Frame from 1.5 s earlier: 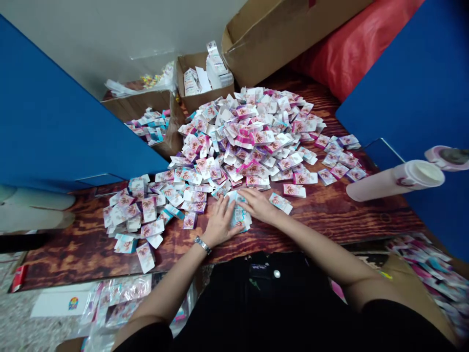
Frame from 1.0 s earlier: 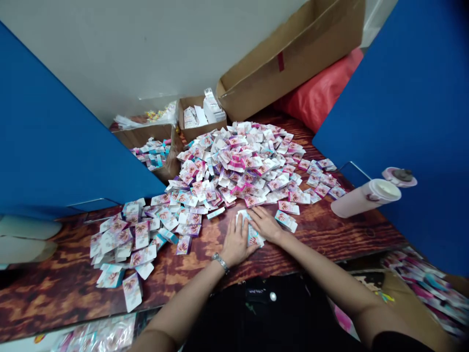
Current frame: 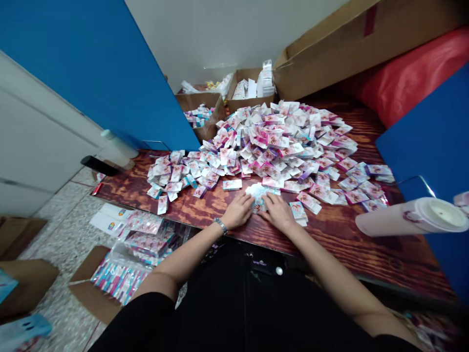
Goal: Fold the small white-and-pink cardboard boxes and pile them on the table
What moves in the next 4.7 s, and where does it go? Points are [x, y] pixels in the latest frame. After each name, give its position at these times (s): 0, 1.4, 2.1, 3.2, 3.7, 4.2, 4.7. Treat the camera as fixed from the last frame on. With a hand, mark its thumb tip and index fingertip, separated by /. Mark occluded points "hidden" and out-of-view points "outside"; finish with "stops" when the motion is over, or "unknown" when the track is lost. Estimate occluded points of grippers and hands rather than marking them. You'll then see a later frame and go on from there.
small white-and-blue printed box: [259, 202] [251, 177] [252, 185] hidden hidden hidden hidden
small white-and-blue printed box: hidden hidden hidden [267, 195] [264, 182] [262, 186] [258, 186]
left hand: [253, 210]/[257, 200] [248, 188]/[251, 176] [251, 194]/[256, 174] [258, 201]/[266, 188] [258, 193]/[264, 174] stops
right hand: [261, 212]/[263, 198] [250, 183]/[248, 177] [253, 189]/[248, 180] [272, 192]/[272, 189] [268, 190]/[268, 183] [264, 184]/[265, 181] [259, 193]/[257, 178]

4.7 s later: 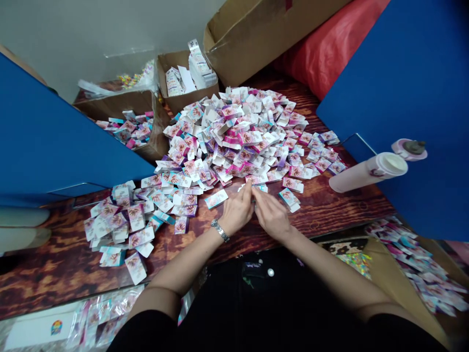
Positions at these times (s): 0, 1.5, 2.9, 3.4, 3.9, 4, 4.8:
small white-and-blue printed box: hidden [257, 189] [239, 120] hidden hidden hidden hidden
left hand: [251, 204]/[251, 181] [256, 202]/[252, 181] [261, 154]/[233, 109] [245, 205]/[249, 193] [243, 206]/[248, 195] [243, 205]/[248, 195] [247, 205]/[250, 192]
right hand: [258, 205]/[250, 190] [265, 198]/[262, 190] [253, 200]/[253, 189] [252, 202]/[252, 192] [255, 204]/[254, 192] [254, 204]/[256, 190] [257, 200]/[254, 198]

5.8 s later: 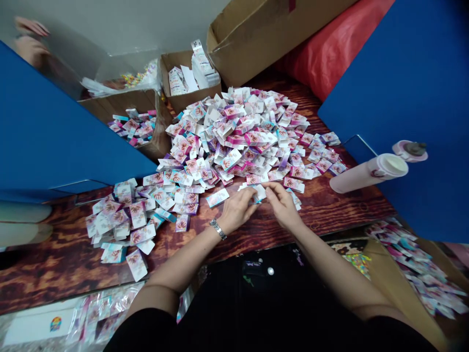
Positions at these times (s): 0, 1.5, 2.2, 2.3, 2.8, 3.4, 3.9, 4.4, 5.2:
small white-and-blue printed box: [258, 194] [254, 191] [283, 165] stops
small white-and-blue printed box: hidden hidden [256, 194] [255, 194] [257, 197] [258, 194] [259, 193] [255, 198] [232, 159]
left hand: [256, 204]/[258, 193] [254, 196]/[253, 177] [254, 205]/[254, 189] [252, 206]/[252, 190] [253, 205]/[252, 191] [254, 205]/[253, 189] [255, 204]/[257, 192] [253, 203]/[253, 181] [240, 174]/[236, 154]
right hand: [266, 191]/[261, 186] [262, 196]/[257, 186] [258, 199]/[257, 185] [258, 200]/[257, 186] [260, 197]/[256, 191] [262, 193]/[262, 186] [266, 190]/[260, 185] [260, 198]/[251, 190] [259, 207]/[255, 191]

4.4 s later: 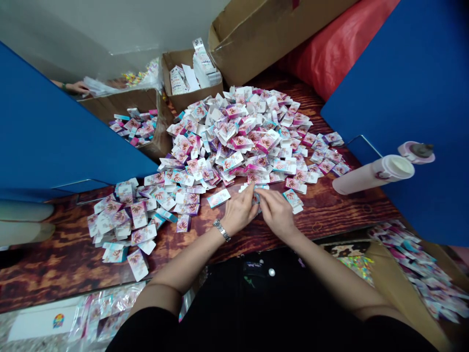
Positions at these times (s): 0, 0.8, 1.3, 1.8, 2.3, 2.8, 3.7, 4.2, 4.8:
small white-and-blue printed box: [256, 198] [234, 159] hidden hidden hidden hidden hidden hidden hidden
small white-and-blue printed box: hidden [254, 208] [259, 202] [263, 203] [262, 199] [261, 194] [252, 190] hidden hidden
left hand: [255, 204]/[255, 181] [242, 175]/[238, 154] [257, 216]/[257, 198] [259, 212]/[259, 195] [256, 208]/[257, 196] [257, 206]/[258, 192] [248, 198]/[246, 176] [245, 196]/[246, 178] [249, 207]/[249, 190]

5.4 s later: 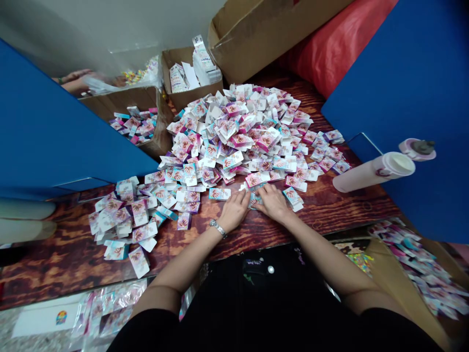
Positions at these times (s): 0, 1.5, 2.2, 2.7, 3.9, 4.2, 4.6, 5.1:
small white-and-blue printed box: [254, 199] [257, 203] [258, 220] [259, 216] [233, 187] hidden hidden hidden
left hand: [249, 207]/[250, 193] [254, 216]/[255, 200] [257, 228]/[259, 211] [256, 225]/[259, 203] [233, 194]/[229, 173] [229, 176]/[217, 150] [249, 207]/[255, 194] [254, 212]/[257, 196]
right hand: [255, 204]/[258, 195] [263, 214]/[257, 209] [262, 220]/[260, 214] [262, 215]/[258, 211] [258, 207]/[256, 198] [259, 204]/[263, 196] [260, 207]/[256, 196] [262, 206]/[258, 198]

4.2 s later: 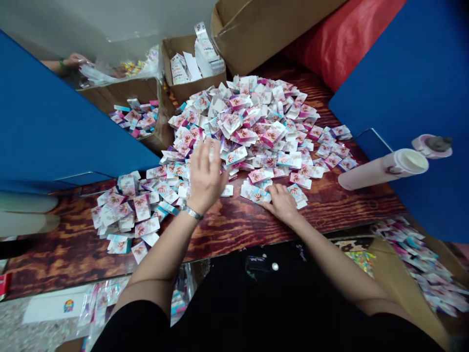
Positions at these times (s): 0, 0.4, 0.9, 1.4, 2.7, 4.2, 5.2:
left hand: [232, 171]/[221, 144] [253, 203]/[259, 190] [257, 209]/[261, 193] [257, 204]/[254, 183] [247, 207]/[249, 187] [256, 197]/[265, 183] [256, 206]/[258, 192]
right hand: [262, 200]/[266, 192] [264, 204]/[260, 193] [265, 203]/[261, 195] [267, 199]/[267, 190] [259, 202]/[254, 191] [259, 203]/[259, 192] [265, 197]/[261, 191]

